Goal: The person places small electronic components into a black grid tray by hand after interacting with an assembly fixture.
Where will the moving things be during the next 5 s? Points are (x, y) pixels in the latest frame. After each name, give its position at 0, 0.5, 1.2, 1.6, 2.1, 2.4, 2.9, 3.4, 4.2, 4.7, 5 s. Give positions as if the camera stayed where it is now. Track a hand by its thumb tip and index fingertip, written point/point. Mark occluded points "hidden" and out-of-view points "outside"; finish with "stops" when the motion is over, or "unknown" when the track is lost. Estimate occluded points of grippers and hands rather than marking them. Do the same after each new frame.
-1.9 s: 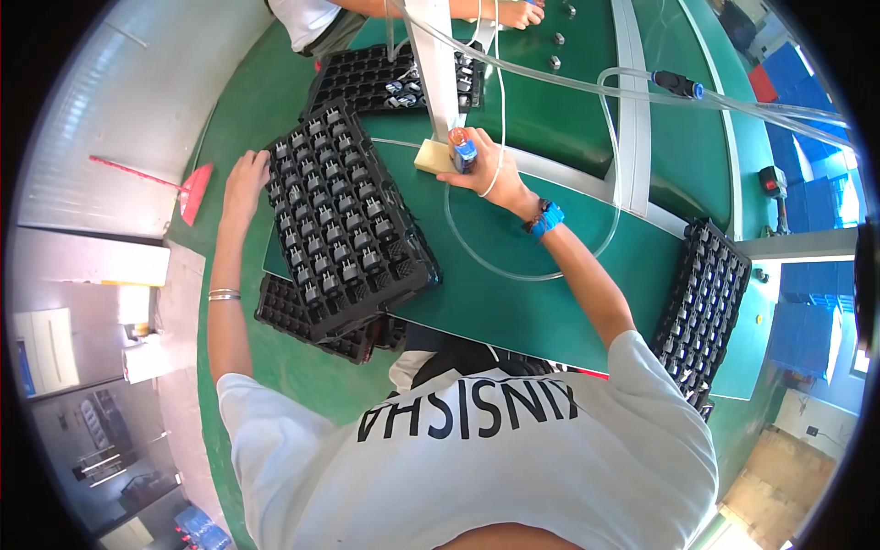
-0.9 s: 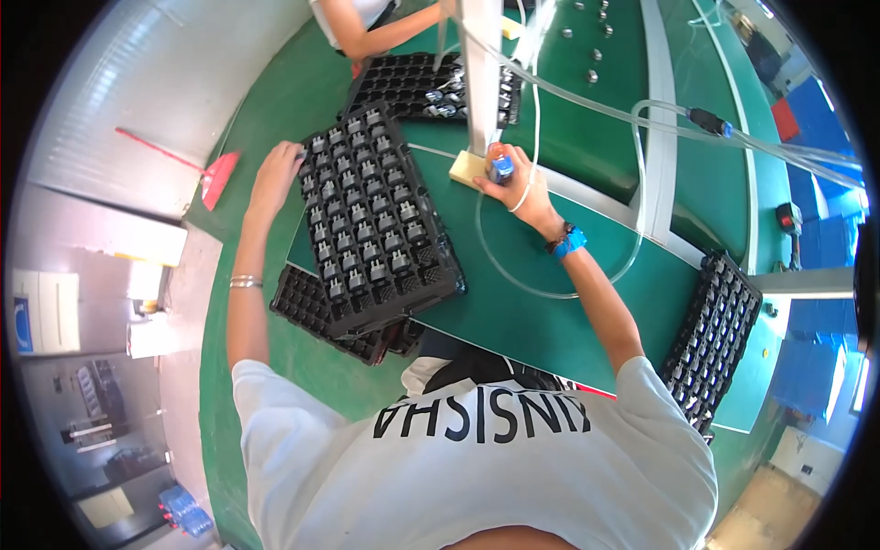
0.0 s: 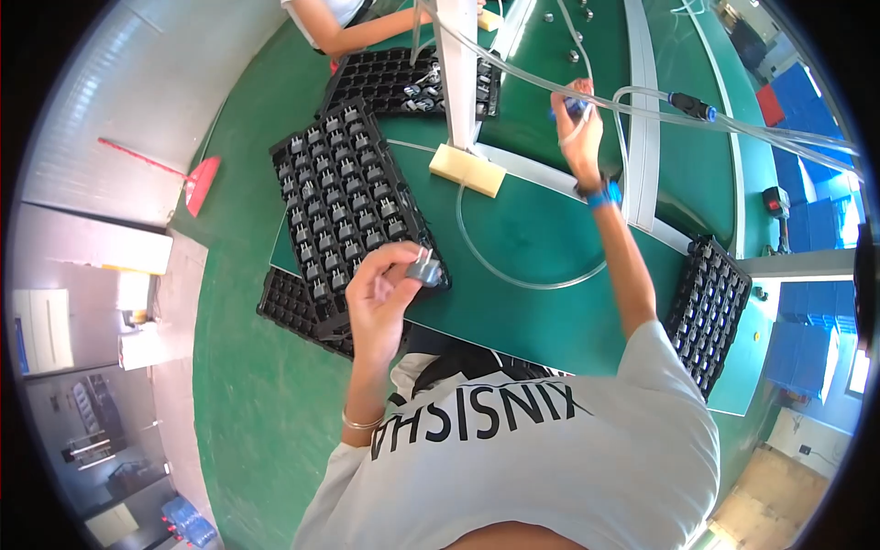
blue and orange charger tester with white cable: (576, 104) (493, 232) (483, 155) (477, 156) (481, 153) (564, 100) (521, 148) (479, 228) (475, 152) stops
small dark plug charger: (522, 115) (571, 60) stops
small dark plug charger: (425, 271) (466, 285) (467, 193) (468, 174) (484, 168) (506, 146) (560, 94) stops
small dark plug charger: hidden hidden hidden (295, 146) (298, 167) (329, 275) (432, 262) (450, 265) (471, 169) stops
small dark plug charger: hidden hidden hidden hidden hidden hidden hidden hidden hidden (303, 140) (330, 206)
left hand: (420, 280)/(412, 258) (462, 277)/(454, 253) (290, 155)/(288, 143) (296, 151)/(293, 141) (281, 171)/(291, 157) (306, 279)/(318, 257) (431, 271)/(420, 246) (456, 273)/(441, 246) (312, 139)/(313, 130) (294, 144)/(295, 135) (316, 207)/(324, 195)
right hand: (554, 99)/(564, 95) (494, 218)/(458, 224) (469, 165)/(477, 150) (457, 184)/(476, 144) (465, 172)/(478, 144) (553, 98)/(563, 91) (520, 136)/(503, 133) (476, 223)/(444, 225) (463, 179)/(475, 140) (465, 172)/(477, 147) (466, 167)/(478, 147)

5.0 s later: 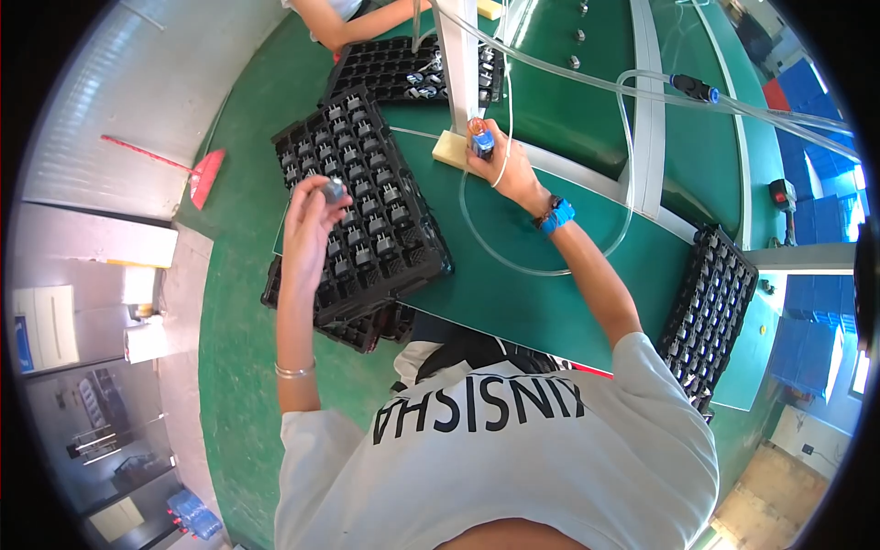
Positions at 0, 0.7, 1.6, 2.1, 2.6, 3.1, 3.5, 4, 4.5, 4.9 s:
blue and orange charger tester with white cable: (481, 139) (484, 156) (507, 154) (510, 141) (521, 138) (580, 82) (563, 98) (482, 217) (406, 167) (461, 110)
small dark plug charger: (481, 154) (480, 156) (480, 157) (481, 156) (483, 155) (506, 131) (531, 106) (571, 68) stops
small dark plug charger: (333, 191) (394, 281) (415, 287) (423, 285) (430, 283) (419, 276) (434, 259) (459, 250) (472, 181) (478, 154)
left hand: (319, 193)/(327, 180) (372, 275)/(388, 263) (393, 280)/(408, 272) (400, 280)/(414, 271) (404, 279)/(420, 270) (402, 285)/(405, 265) (424, 265)/(419, 247) (462, 260)/(450, 233) (330, 125)/(329, 112) (335, 116)/(334, 107)
right hand: (470, 153)/(482, 133) (468, 156)/(482, 136) (463, 159)/(479, 131) (469, 156)/(480, 133) (465, 154)/(478, 132) (558, 83)/(571, 77) (552, 91)/(546, 91) (484, 202)/(454, 211) (473, 149)/(482, 135) (464, 165)/(482, 129)

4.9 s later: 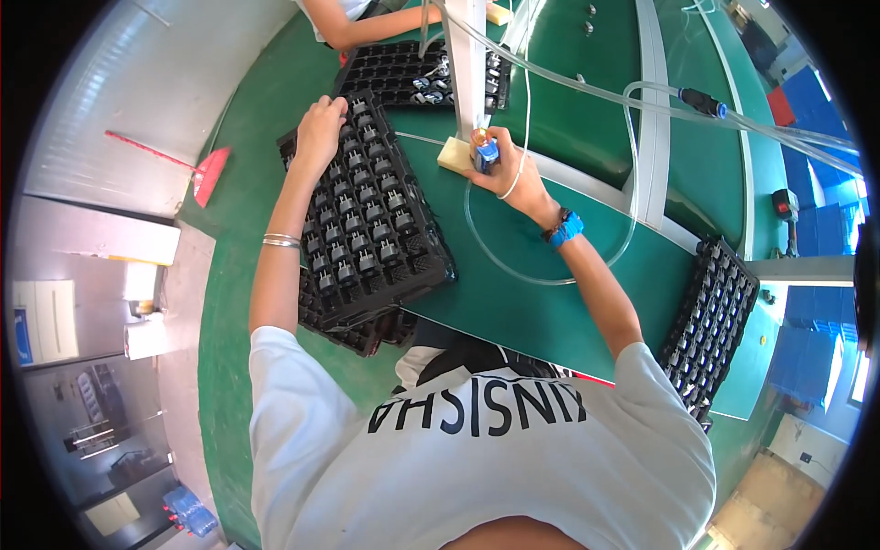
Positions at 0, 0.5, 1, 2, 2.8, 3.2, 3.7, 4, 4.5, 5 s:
blue and orange charger tester with white cable: (485, 147) (560, 112) (574, 119) (465, 202) (535, 148) (474, 98) (303, 160) stops
small dark plug charger: (484, 164) hidden hidden (588, 42) stops
small dark plug charger: hidden (336, 164) (437, 255) (465, 221) (534, 165) (470, 122) (303, 187) stops
left hand: (340, 120)/(340, 111) (315, 162)/(326, 155) (434, 264)/(419, 237) (348, 117)/(348, 104) (356, 111)/(359, 102) unknown
right hand: (469, 173)/(488, 137) (523, 113)/(534, 106) (549, 107)/(554, 100) (481, 159)/(488, 143) (473, 165)/(486, 142) (471, 173)/(490, 136) (564, 183)/(557, 176) (707, 325)/(727, 318) unknown

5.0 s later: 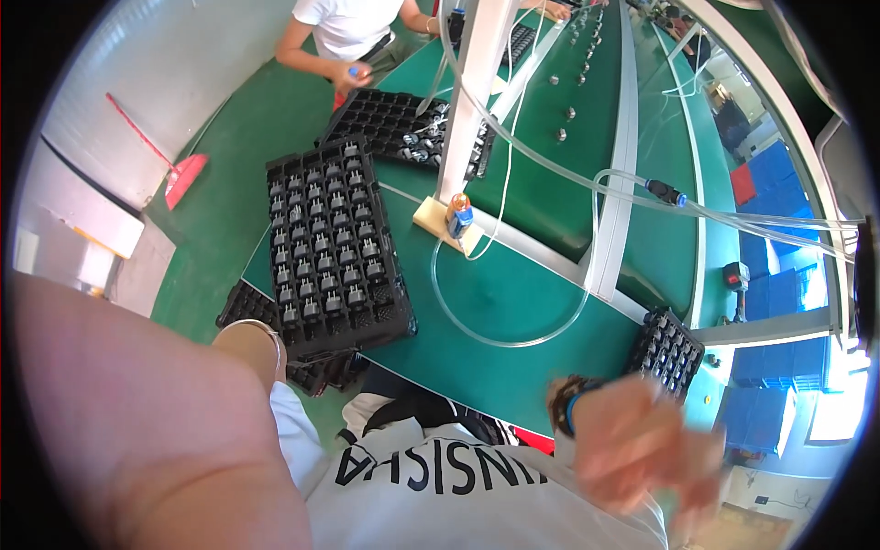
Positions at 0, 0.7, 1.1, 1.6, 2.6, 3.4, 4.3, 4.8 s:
blue and orange charger tester with white cable: (459, 214) (462, 211) (484, 203) (556, 170) (484, 281) (465, 216) (518, 191) (569, 172)
small dark plug charger: (457, 230) (457, 227) hidden hidden hidden (571, 149) stops
small dark plug charger: hidden hidden hidden (354, 142) (476, 308) (466, 229) hidden hidden
small dark plug charger: hidden hidden hidden hidden hidden hidden (276, 186) (325, 207)
right hand: (569, 499)/(592, 506) (456, 241)/(469, 198) (464, 203)/(470, 193) (544, 171)/(558, 166) (488, 258)/(449, 266) (451, 222)/(464, 209) (498, 192)/(506, 186) (555, 171)/(568, 165)

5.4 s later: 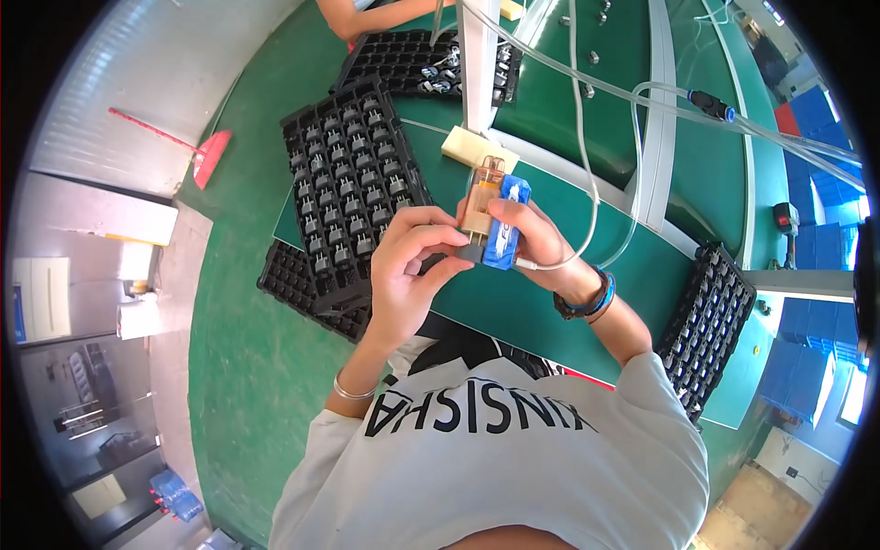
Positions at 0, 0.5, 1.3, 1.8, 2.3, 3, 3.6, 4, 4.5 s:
blue and orange charger tester with white cable: (496, 213) (505, 145) (494, 139) (591, 93) (481, 201) (483, 210) (495, 142) (493, 141) (585, 93)
small dark plug charger: (469, 250) (486, 187) (495, 155) (531, 111) (584, 49) stops
small dark plug charger: (388, 236) (388, 235) (388, 230) (390, 242) (457, 239) (458, 237) (489, 156) (490, 157) (512, 136)
left hand: (466, 260)/(462, 236) (394, 247)/(386, 227) (379, 237)/(381, 224) (384, 247)/(379, 226) (452, 248)/(449, 223) (453, 256)/(429, 221) (363, 254)/(360, 240) (356, 248)/(355, 236) (362, 251)/(363, 236)
right hand: (494, 200)/(464, 208) (489, 150)/(496, 135) (478, 154)/(492, 130) (579, 91)/(591, 86) (478, 186)/(453, 190) (484, 191)/(459, 188) (479, 163)/(493, 129) (475, 167)/(492, 127) (573, 90)/(584, 83)

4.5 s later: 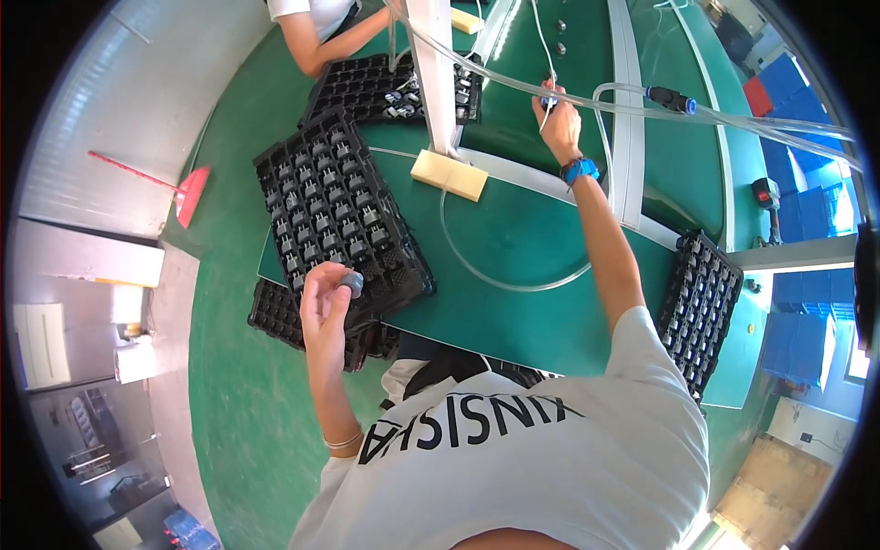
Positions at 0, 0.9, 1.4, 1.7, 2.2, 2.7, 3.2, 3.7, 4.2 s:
blue and orange charger tester with white cable: (549, 99) (442, 249) (466, 160) (464, 156) (472, 149) (554, 97) (458, 242) (489, 166) (460, 158)
small dark plug charger: (477, 154) (529, 94) stops
small dark plug charger: (351, 285) (407, 293) (449, 201) (462, 173) (482, 151) (506, 126) (533, 98) stops
small dark plug charger: (320, 292) (320, 292) (325, 292) (322, 290) (381, 282) (396, 285) (436, 283) (469, 181) (456, 173)
left hand: (342, 284)/(341, 269) (426, 295)/(409, 271) (330, 298)/(324, 285) (323, 294)/(316, 283) (374, 286)/(376, 272) (392, 292)/(388, 274) (435, 293)/(430, 269) (319, 297)/(312, 283) (305, 307)/(300, 294)
right hand: (537, 97)/(547, 88) (434, 244)/(411, 240) (454, 171)/(461, 155) (450, 171)/(466, 147) (455, 157)/(469, 140) (540, 97)/(552, 91) (452, 234)/(429, 233) (474, 167)/(473, 154) (448, 179)/(459, 147)

